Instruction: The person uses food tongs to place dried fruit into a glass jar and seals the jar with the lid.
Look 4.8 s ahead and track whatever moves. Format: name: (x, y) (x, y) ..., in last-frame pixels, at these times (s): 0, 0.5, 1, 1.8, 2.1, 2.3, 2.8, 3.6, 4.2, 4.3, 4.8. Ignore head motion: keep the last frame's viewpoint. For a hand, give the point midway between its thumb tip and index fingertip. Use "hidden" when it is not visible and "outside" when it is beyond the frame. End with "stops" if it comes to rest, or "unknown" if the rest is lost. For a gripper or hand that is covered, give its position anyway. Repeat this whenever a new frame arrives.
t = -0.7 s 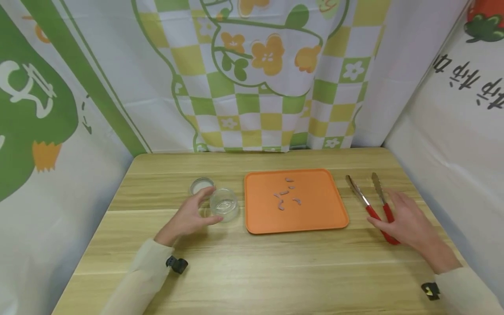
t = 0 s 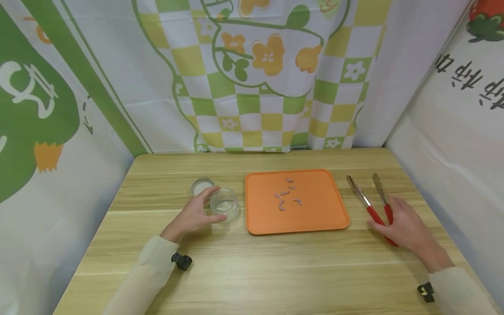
metal food tongs with red handles: (377, 208) (377, 208) (375, 207) (376, 206) (376, 206) (375, 202) (377, 198) (364, 192) (351, 192) (348, 192) (340, 197)
right hand: (366, 207) (364, 208) (365, 208) (366, 205) (367, 203) (367, 200) (369, 197) (359, 195) (346, 195) (343, 195) (332, 199)

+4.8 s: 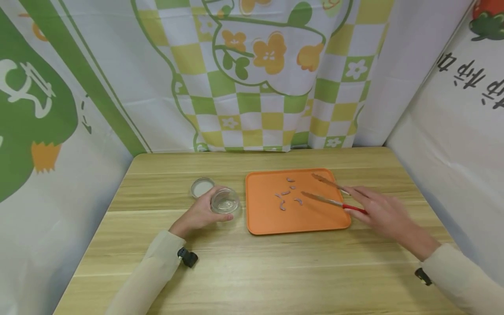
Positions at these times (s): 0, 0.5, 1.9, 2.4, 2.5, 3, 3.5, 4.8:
metal food tongs with red handles: (344, 199) (338, 201) (329, 209) (329, 210) (329, 209) (331, 206) (328, 199) (289, 189)
right hand: (333, 199) (328, 202) (324, 210) (323, 211) (324, 211) (326, 209) (323, 202) (285, 191)

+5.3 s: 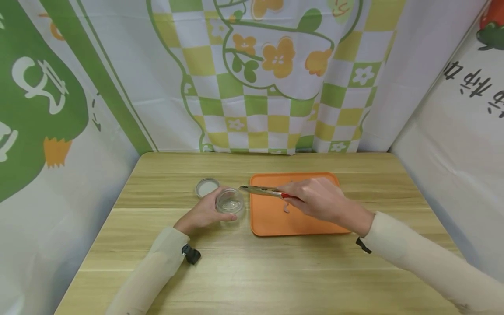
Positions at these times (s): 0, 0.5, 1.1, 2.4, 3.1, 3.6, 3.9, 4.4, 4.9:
metal food tongs with red handles: (276, 193) (263, 196) (266, 195) (322, 188) (326, 184) (324, 185) (324, 187) (321, 188) (324, 185)
right hand: (274, 196) (259, 199) (263, 196) (316, 190) (319, 185) (317, 187) (316, 189) (315, 190) (319, 187)

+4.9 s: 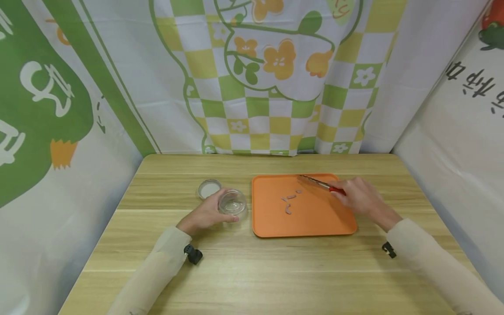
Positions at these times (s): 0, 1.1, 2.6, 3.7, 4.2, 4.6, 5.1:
metal food tongs with red handles: (326, 186) (324, 183) (276, 194) (264, 198) (283, 193) (304, 194) (321, 198)
right hand: (320, 188) (317, 187) (273, 198) (258, 198) (275, 194) (295, 194) (314, 199)

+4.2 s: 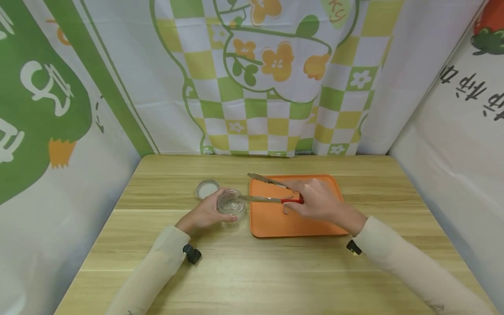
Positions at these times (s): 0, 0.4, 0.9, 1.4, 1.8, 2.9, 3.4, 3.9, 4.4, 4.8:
metal food tongs with red handles: (280, 193) (301, 194) (318, 198) (325, 197) (326, 197) (326, 197) (326, 192) (322, 187) (310, 186) (300, 186)
right hand: (273, 195) (293, 195) (311, 199) (318, 198) (320, 199) (319, 199) (320, 195) (315, 189) (304, 189) (295, 190)

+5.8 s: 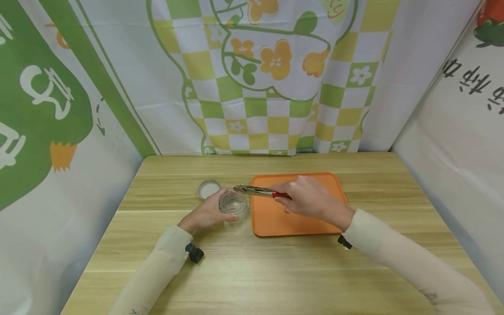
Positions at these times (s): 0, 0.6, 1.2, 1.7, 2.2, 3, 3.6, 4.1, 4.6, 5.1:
metal food tongs with red handles: (269, 192) (267, 192) (284, 186) (299, 184) (310, 187) (319, 194) (320, 196) (318, 197) (320, 194) (320, 190)
small dried fruit piece: (290, 196) (290, 196) (290, 196) (290, 196) (290, 196) (290, 196) (290, 196) (291, 193) (292, 190) (291, 184)
right hand: (265, 197) (260, 193) (276, 187) (291, 185) (300, 188) (312, 195) (311, 196) (312, 198) (312, 197) (312, 192)

